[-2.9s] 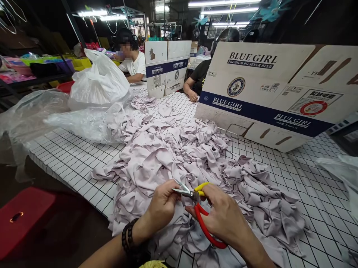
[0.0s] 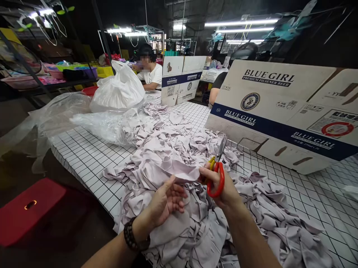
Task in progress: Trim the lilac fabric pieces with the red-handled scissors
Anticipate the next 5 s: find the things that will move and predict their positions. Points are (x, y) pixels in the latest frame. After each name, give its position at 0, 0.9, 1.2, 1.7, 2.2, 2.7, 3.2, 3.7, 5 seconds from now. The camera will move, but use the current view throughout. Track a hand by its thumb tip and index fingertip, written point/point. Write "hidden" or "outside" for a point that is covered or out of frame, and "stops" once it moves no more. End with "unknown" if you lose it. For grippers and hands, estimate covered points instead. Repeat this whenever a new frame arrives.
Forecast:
red and yellow handled scissors: (216, 169) (208, 173) (203, 199) (199, 223) (221, 198) (220, 203) (218, 207) (212, 203) (223, 225)
lilac fabric piece: (179, 173) (193, 196) (195, 204) (196, 206) (194, 201) (203, 209) (204, 217) (198, 212) (202, 224)
left hand: (175, 176)/(183, 194) (189, 197)/(186, 199) (194, 200)/(190, 202) (194, 202)/(200, 197) (187, 215)/(182, 216) (210, 208)/(204, 216) (205, 206)/(205, 217) (199, 196)/(201, 207) (203, 205)/(200, 216)
right hand: (200, 168)/(205, 170) (194, 174)/(202, 172) (200, 196)/(202, 197) (210, 209)/(204, 212) (206, 190)/(212, 192) (207, 197)/(211, 195) (202, 205)/(207, 200) (194, 202)/(201, 203) (208, 223)/(223, 226)

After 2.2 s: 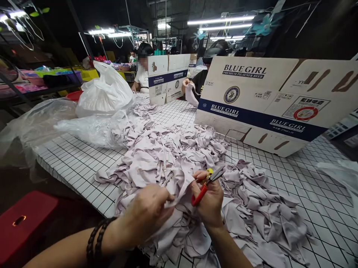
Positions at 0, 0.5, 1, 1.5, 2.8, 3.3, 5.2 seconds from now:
red and yellow handled scissors: (206, 184) (205, 189) (204, 193) (199, 190) (210, 209) (209, 209) hidden
lilac fabric piece: (182, 190) (190, 196) (191, 203) (186, 199) (190, 210) (189, 210) hidden
left hand: (175, 203)/(171, 205) (194, 193)/(191, 203) (190, 193)/(193, 203) (184, 185)/(188, 195) (190, 192)/(189, 203) (190, 192)/(190, 202) (177, 156)/(173, 148)
right hand: (192, 179)/(198, 180) (193, 185)/(196, 183) (189, 193)/(193, 188) (181, 191)/(189, 191) (197, 208)/(210, 209) (196, 207)/(213, 214) unknown

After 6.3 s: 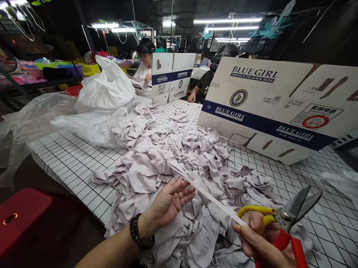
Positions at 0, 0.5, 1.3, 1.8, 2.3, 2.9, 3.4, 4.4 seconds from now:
red and yellow handled scissors: (281, 226) (219, 202) (181, 142) (193, 181) (196, 186) (203, 211) (202, 212) (202, 214)
lilac fabric piece: (193, 186) (182, 197) (185, 182) (182, 197) (183, 201) (182, 213) (181, 214) (181, 216)
left hand: (182, 180)/(182, 181) (177, 190)/(176, 193) (197, 204)/(207, 209) (186, 186)/(194, 192) (185, 186)/(187, 197) (186, 193)/(186, 204) stops
right hand: (240, 224)/(252, 226) (201, 195)/(204, 196) (166, 149)/(175, 147) (182, 185)/(184, 183) (182, 188)/(186, 186) (191, 213)/(203, 211) (192, 210)/(204, 213) (194, 208)/(213, 220)

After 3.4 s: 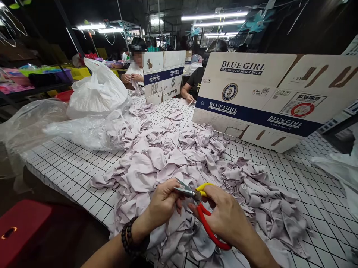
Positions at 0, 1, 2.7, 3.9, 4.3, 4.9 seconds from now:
red and yellow handled scissors: (202, 205) (202, 206) (192, 176) hidden hidden (209, 199)
lilac fabric piece: (182, 208) (182, 210) (182, 181) hidden hidden (186, 197)
left hand: (184, 189)/(183, 199) (185, 188)/(184, 199) (194, 198)/(192, 202) unknown
right hand: (192, 204)/(204, 205) (194, 201)/(212, 211) (188, 183)/(194, 180) unknown

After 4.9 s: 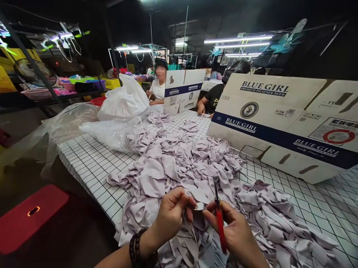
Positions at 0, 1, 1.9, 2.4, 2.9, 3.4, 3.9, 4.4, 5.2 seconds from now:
red and yellow handled scissors: (219, 216) (218, 229) (217, 229) (232, 204) (245, 211) (243, 210) (221, 202) (230, 204) (259, 226)
lilac fabric piece: (196, 208) (198, 216) (197, 212) (196, 204) (183, 136) hidden hidden hidden hidden
lilac fabric piece: hidden hidden hidden hidden hidden (190, 168) (193, 213) (214, 226) (216, 197)
left hand: (191, 194)/(194, 207) (200, 203)/(197, 218) (201, 201)/(197, 215) (202, 212)/(198, 190) (196, 118)/(197, 121) (195, 159)/(191, 158) (199, 198)/(199, 201) outside (236, 211)/(241, 207)
right hand: (202, 211)/(205, 212) (205, 226)/(218, 230) (207, 223)/(227, 237) (207, 199)/(213, 205) (228, 198)/(223, 210) (227, 204)/(227, 215) (209, 188)/(206, 199) (213, 198)/(214, 196) (242, 213)/(234, 214)

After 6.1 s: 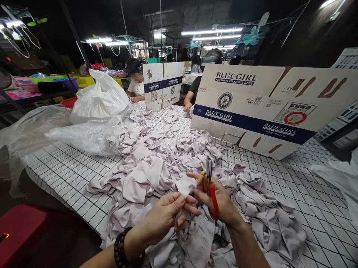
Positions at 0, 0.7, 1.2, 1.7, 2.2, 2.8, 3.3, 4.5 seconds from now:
red and yellow handled scissors: (210, 188) (206, 197) (213, 214) (209, 216) (208, 217) (208, 218) (210, 219) (199, 188)
lilac fabric piece: (186, 190) (187, 196) (189, 212) (186, 214) (187, 215) (187, 215) (190, 217) (148, 214)
left hand: (189, 196)/(194, 202) (187, 186)/(190, 199) (192, 193)/(190, 208) (189, 198)/(187, 214) (191, 198)/(194, 213) (192, 198)/(193, 213) (191, 198)/(190, 215) (77, 209)/(74, 225)
right hand: (191, 188)/(197, 185) (187, 192)/(193, 189) (201, 220)/(213, 217) (196, 216)/(208, 215) (197, 215)/(208, 217) (199, 215)/(216, 223) (199, 217)/(218, 225) (182, 197)/(188, 194)

